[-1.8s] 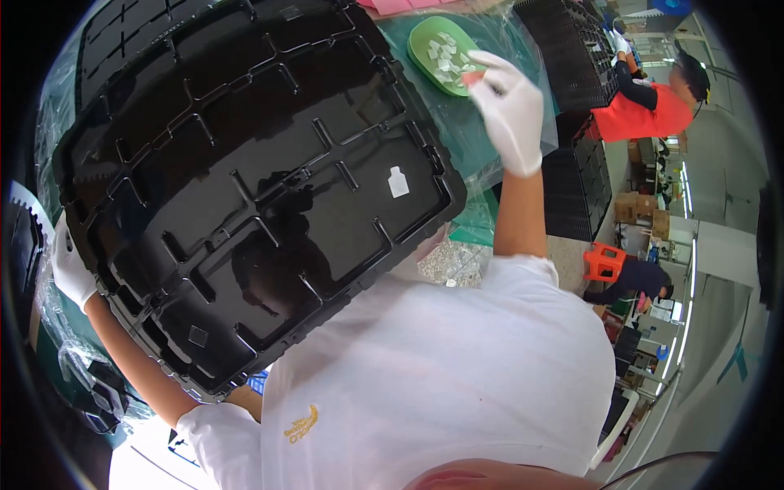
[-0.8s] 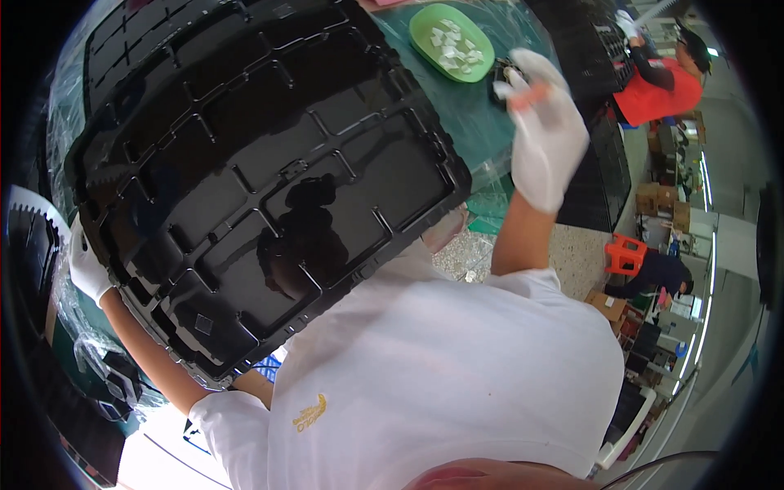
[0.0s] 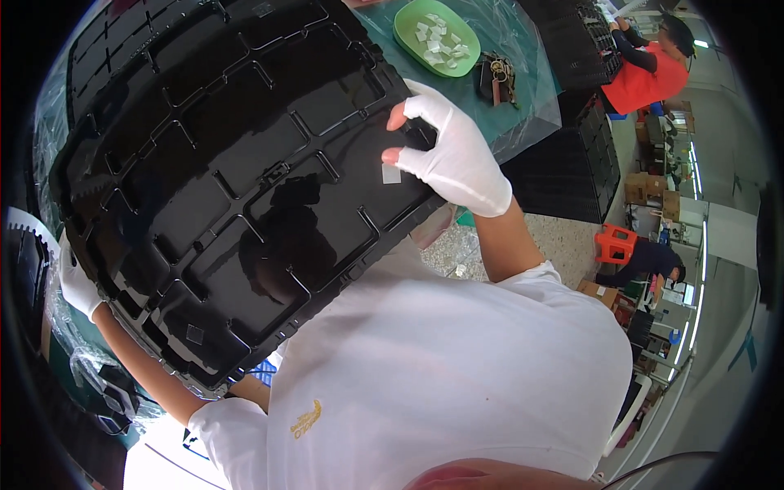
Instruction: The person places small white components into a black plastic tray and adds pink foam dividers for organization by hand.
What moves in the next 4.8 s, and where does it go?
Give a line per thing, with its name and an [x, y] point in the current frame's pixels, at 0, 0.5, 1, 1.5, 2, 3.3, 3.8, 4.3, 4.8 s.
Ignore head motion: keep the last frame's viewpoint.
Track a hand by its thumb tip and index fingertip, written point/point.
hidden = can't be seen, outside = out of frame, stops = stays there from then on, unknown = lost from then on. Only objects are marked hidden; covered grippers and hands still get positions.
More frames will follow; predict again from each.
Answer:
small white tape backing paper: [391, 173] [393, 174] [448, 64] [388, 169] [388, 167] [401, 240] hidden hidden hidden
left hand: [80, 245]/[71, 232] [79, 245]/[72, 231] [80, 240]/[72, 228] [80, 245]/[72, 232] [80, 243]/[73, 233] [80, 240]/[74, 232] [71, 244]/[57, 240] [56, 253]/[54, 240] unknown
right hand: [389, 167]/[402, 131] [398, 173]/[406, 163] [458, 72]/[467, 74] [390, 168]/[405, 144] [399, 166]/[408, 149] [418, 216]/[435, 208] [463, 36]/[469, 40] outside/[377, 1] outside

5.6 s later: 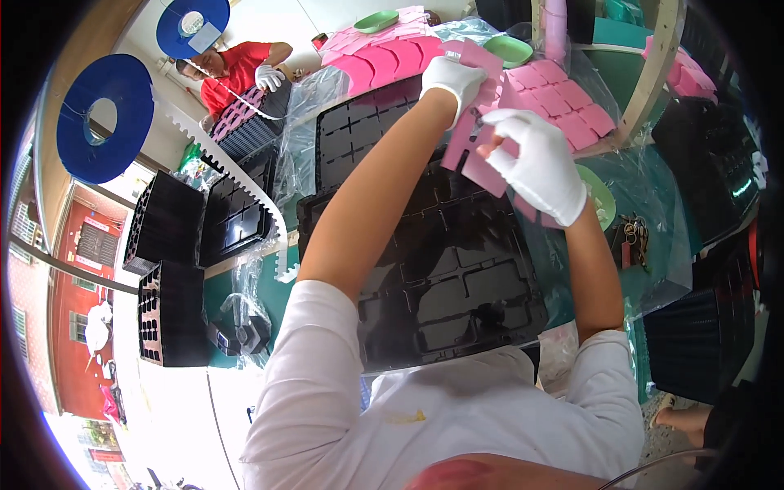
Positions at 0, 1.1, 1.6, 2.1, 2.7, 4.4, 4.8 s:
pink foam divider sheet: [480, 122] [354, 272] [366, 206] [373, 246] [394, 224] [418, 263] [406, 265]
left hand: [485, 71]/[487, 76] [295, 206]/[307, 204] [331, 168]/[329, 174] [305, 205]/[315, 198] [342, 140]/[339, 155] [327, 272]/[326, 278] [320, 285]/[315, 293]
right hand: [498, 140]/[510, 134] [502, 139]/[434, 159] [500, 141]/[431, 168] [489, 193]/[477, 160] [550, 262]/[596, 214] [495, 226]/[505, 221] [497, 221]/[510, 219]

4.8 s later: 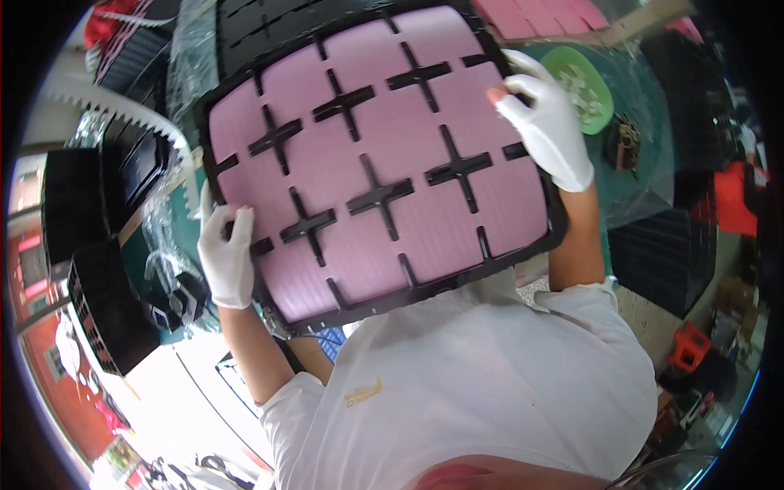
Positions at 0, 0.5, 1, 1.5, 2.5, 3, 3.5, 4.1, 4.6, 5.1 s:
pink foam divider sheet: [370, 159] [367, 156] [366, 154] [365, 151] [361, 143] [363, 149] [378, 155] [375, 154] stops
left hand: [245, 210]/[241, 224] [254, 203]/[253, 212] [260, 207]/[257, 219] [256, 204]/[256, 214] [260, 201]/[256, 203] [259, 200]/[259, 204] [227, 195]/[239, 199] [234, 194]/[243, 200] [242, 195]/[243, 210] [259, 191]/[261, 198]
right hand: [493, 95]/[506, 95] [497, 87]/[509, 90] [501, 96]/[511, 99] [504, 94]/[513, 94] [499, 100]/[511, 101] [501, 97]/[512, 97] [524, 53]/[494, 64] [498, 83]/[504, 75] [482, 115]/[512, 113] [498, 83]/[503, 94]

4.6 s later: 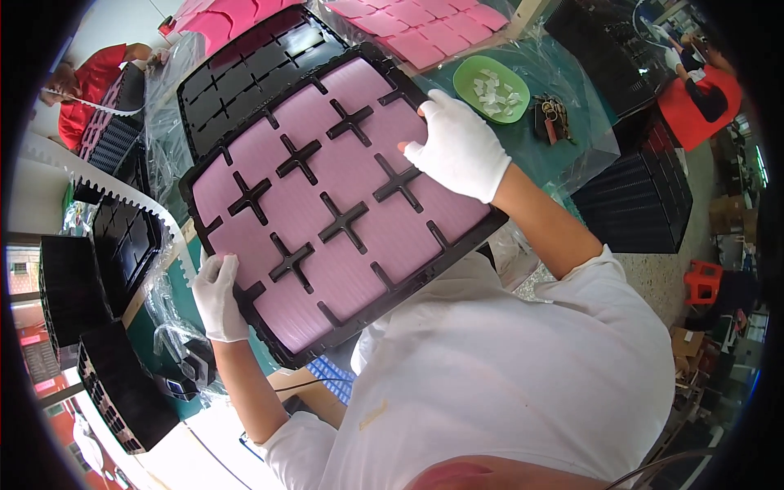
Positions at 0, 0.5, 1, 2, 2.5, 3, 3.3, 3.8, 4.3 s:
left hand: [235, 255]/[238, 268] [248, 248]/[251, 255] [246, 249]/[252, 249] [239, 251]/[241, 271] [235, 259]/[236, 273] [237, 263]/[237, 278] [235, 261]/[236, 275] [243, 259]/[243, 270] [237, 264]/[238, 277]
right hand: [412, 140]/[437, 131] [419, 110]/[428, 119] [424, 102]/[438, 112] [419, 112]/[435, 110] [420, 112]/[433, 114] [421, 115]/[431, 119] [421, 116]/[434, 120] [427, 118]/[442, 121] [403, 7]/[384, 1]

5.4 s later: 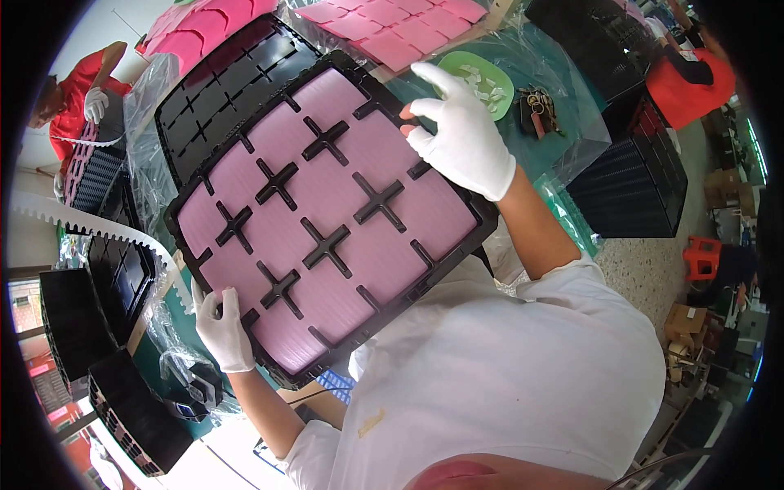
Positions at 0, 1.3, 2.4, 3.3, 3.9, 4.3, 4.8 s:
left hand: [231, 290]/[233, 304] [263, 268]/[220, 231] [250, 300]/[225, 299] [249, 306]/[243, 312] [245, 302]/[230, 299] [254, 297]/[233, 292] [253, 288]/[233, 299]
right hand: [414, 127]/[419, 114] [355, 183]/[331, 107] [401, 157]/[421, 139] [419, 155]/[431, 127] [399, 158]/[411, 148] [394, 150]/[384, 132] [411, 144]/[402, 132]

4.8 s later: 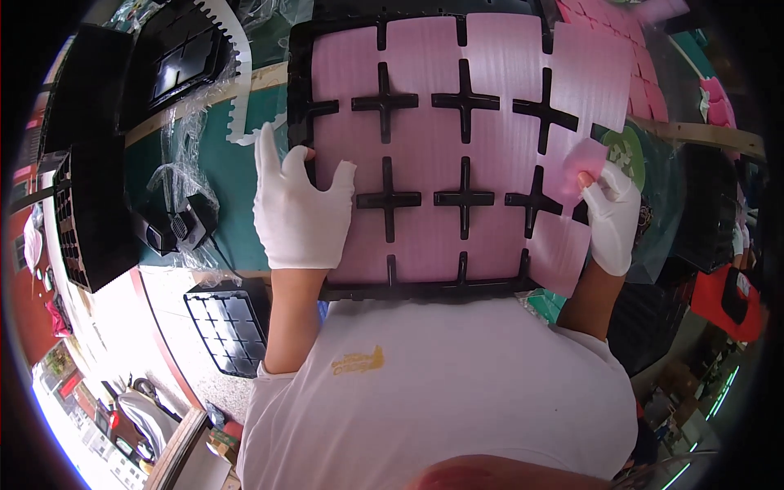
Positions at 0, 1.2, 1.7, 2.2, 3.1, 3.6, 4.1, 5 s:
left hand: [341, 166]/[309, 162] [329, 149]/[287, 108] [325, 152]/[308, 154] [311, 156]/[305, 164] [307, 155]/[303, 167] [309, 160]/[304, 172] [306, 163]/[305, 172] [319, 163]/[299, 126]
right hand: [579, 175]/[578, 159] [578, 150]/[582, 146] [568, 153]/[578, 151] [576, 160]/[583, 161] [576, 162]/[581, 162] [577, 162]/[581, 162] [575, 161]/[580, 163] [564, 155]/[591, 128]

